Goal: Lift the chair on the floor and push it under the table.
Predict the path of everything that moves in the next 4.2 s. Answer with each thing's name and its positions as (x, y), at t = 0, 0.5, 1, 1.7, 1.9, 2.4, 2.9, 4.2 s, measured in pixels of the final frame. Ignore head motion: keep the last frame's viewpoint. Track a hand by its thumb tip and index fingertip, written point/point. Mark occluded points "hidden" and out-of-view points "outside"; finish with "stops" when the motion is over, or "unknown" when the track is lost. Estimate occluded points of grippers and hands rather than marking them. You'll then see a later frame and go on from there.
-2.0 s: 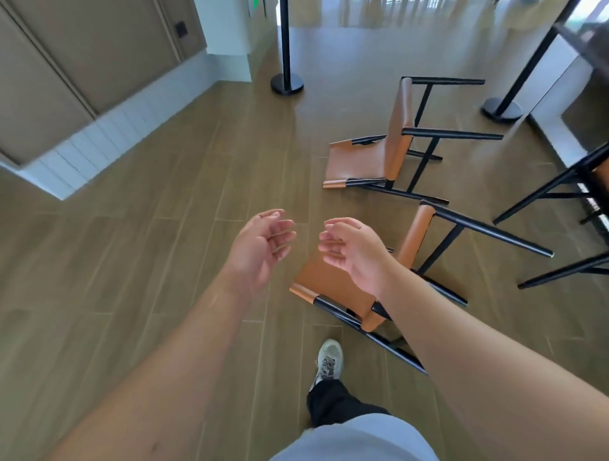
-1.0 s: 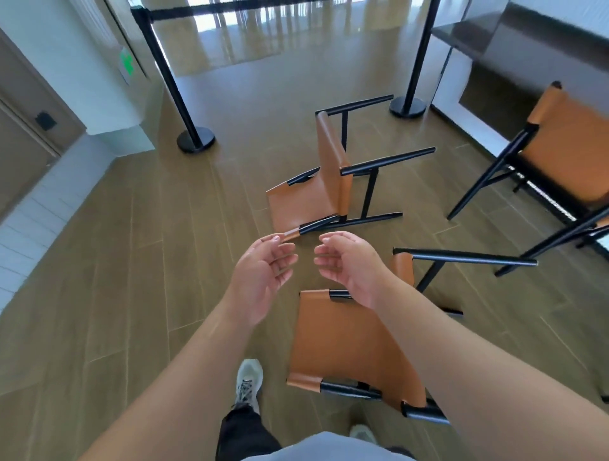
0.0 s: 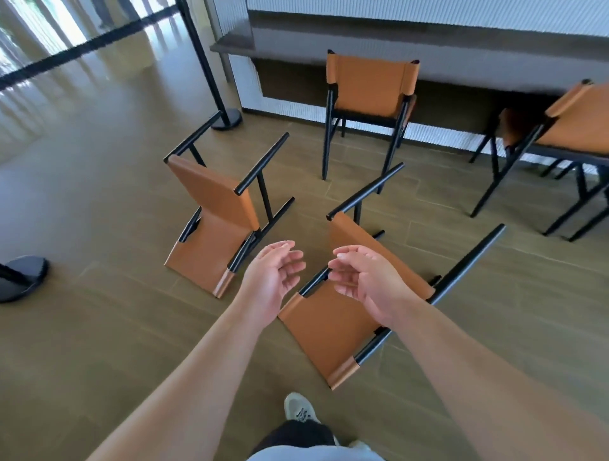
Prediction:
left hand: (287, 248)/(294, 243) (322, 259)/(329, 257) (273, 232)/(281, 232) (307, 281)/(310, 283) (309, 301)/(312, 303) (308, 329)/(308, 324) (296, 336)/(314, 332) (297, 337)/(314, 337)
right hand: (340, 256)/(333, 253) (381, 285)/(372, 279) (313, 251)/(310, 247) (330, 305)/(331, 303) (331, 329)/(332, 326) (318, 351)/(324, 344) (317, 367)/(319, 343) (321, 375)/(320, 348)

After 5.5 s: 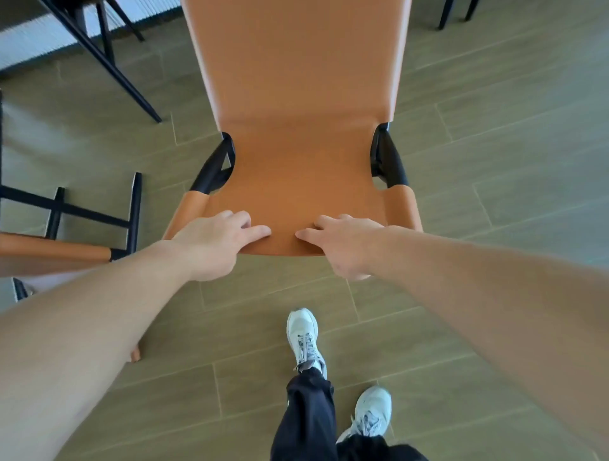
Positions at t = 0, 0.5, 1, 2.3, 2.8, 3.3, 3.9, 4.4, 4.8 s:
orange leather chair with black frame: (304, 128) (297, 52) (296, 15) (298, 20) (297, 42) (292, 57) (297, 30) (288, 27) (282, 26)
left hand: (229, 241)/(270, 224) (235, 87)/(247, 74) (238, 12)/(243, 4) (228, 20)/(241, 20) (223, 69)/(227, 72) (223, 85)/(221, 92) (207, 6)/(228, 2) outside outside
right hand: (348, 257)/(296, 228) (333, 69)/(316, 67) outside (341, 6)/outside (328, 69)/(307, 64) (345, 77)/(316, 76) outside outside outside

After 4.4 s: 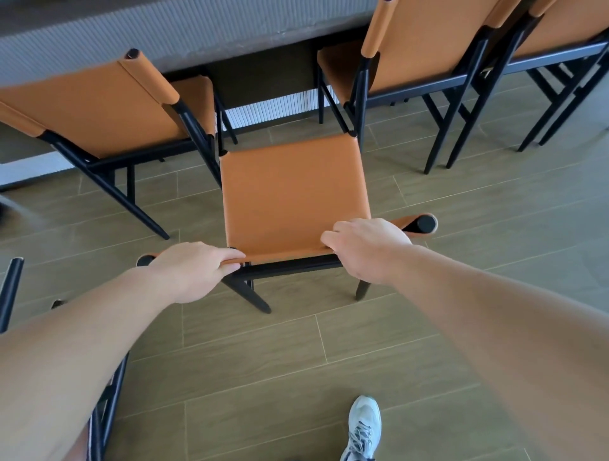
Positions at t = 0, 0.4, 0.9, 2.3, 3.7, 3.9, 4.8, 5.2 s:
orange leather chair with black frame: (297, 226) (291, 218) (271, 196) (258, 44) outside outside outside outside
left hand: (236, 256)/(246, 249) (235, 249)/(243, 241) (216, 227)/(221, 232) (188, 21)/(174, 9) outside outside outside outside
right hand: (348, 242)/(338, 248) (351, 229)/(342, 232) (354, 206)/(337, 210) (300, 3)/outside outside outside outside outside

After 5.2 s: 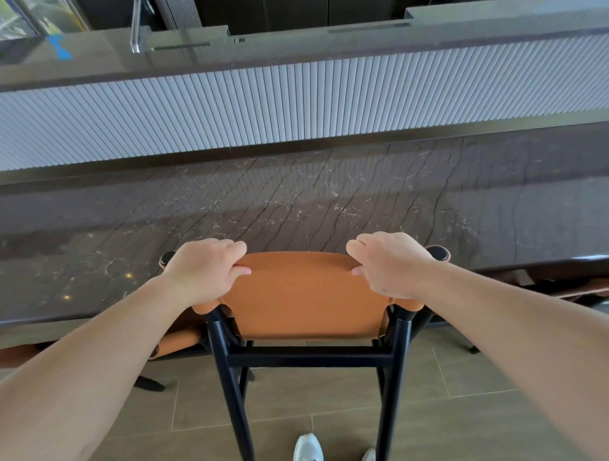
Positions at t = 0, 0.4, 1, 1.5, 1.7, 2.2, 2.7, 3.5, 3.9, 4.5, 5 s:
orange leather chair with black frame: (306, 309) (317, 318) (343, 375) (349, 438) outside (334, 448) (306, 405) (339, 377) (344, 365) (323, 364) (322, 345)
left hand: (247, 267)/(228, 263) (255, 289)/(238, 286) (257, 354)/(249, 343) outside/(242, 453) outside outside (194, 405)/(187, 404) (257, 387)/(235, 392) (255, 367)/(229, 367) (243, 356)/(217, 354) (244, 340)/(214, 345)
right hand: (353, 265)/(363, 259) (362, 265)/(371, 261) (382, 330)/(375, 321) (418, 425)/(411, 429) outside outside/(399, 460) (372, 418)/(349, 416) (425, 367)/(406, 363) (414, 348)/(423, 341) (416, 346)/(433, 344) (415, 315)/(427, 318)

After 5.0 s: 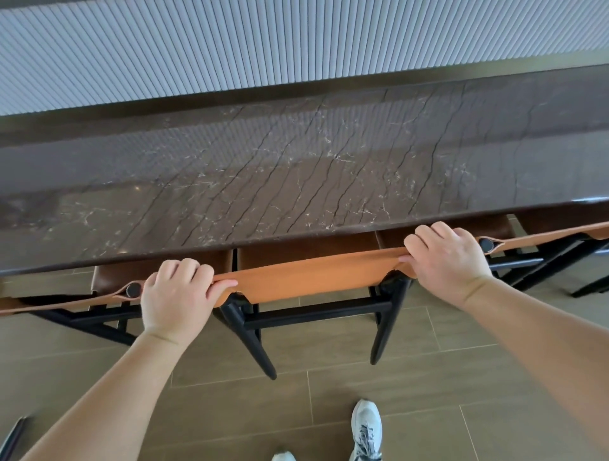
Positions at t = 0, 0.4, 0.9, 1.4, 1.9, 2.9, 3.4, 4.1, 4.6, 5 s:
orange leather chair with black frame: (312, 278) (322, 270) (315, 265) (311, 263) (310, 262) (311, 261) (311, 257) (308, 265) stops
left hand: (229, 275)/(199, 281) (243, 265)/(217, 266) (234, 255)/(207, 262) (229, 248)/(202, 252) (226, 251)/(199, 256) (228, 251)/(204, 256) (235, 251)/(211, 256) (229, 263)/(205, 267) (236, 269)/(213, 274) (239, 267)/(216, 273)
right hand: (409, 246)/(421, 249) (413, 233)/(431, 229) (404, 226)/(421, 229) (395, 229)/(412, 230) (394, 226)/(409, 230) (392, 234)/(406, 236) (392, 229)/(403, 228) (386, 244)/(398, 249) (389, 250)/(399, 253) (391, 247)/(401, 252)

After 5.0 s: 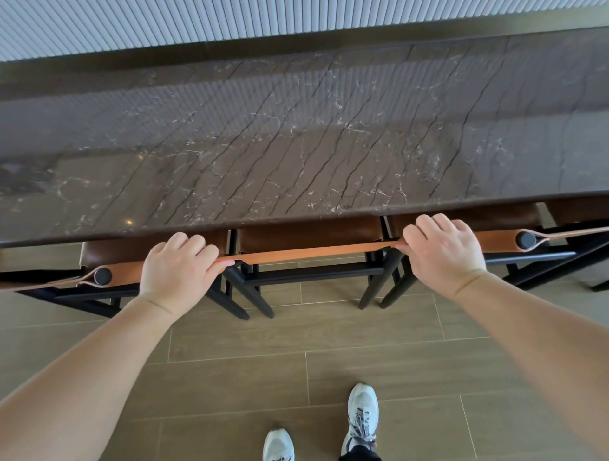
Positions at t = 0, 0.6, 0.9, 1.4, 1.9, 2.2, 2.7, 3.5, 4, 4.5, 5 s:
orange leather chair with black frame: (310, 254) (299, 259) (299, 259) (299, 259) (299, 259) (299, 259) (299, 259) (299, 259) (299, 259) hidden hidden
left hand: (227, 253)/(201, 258) (230, 287)/(216, 250) (223, 337)/(220, 306) outside unknown
right hand: (407, 236)/(419, 242) (410, 267)/(405, 242) (318, 349)/(327, 308) outside unknown

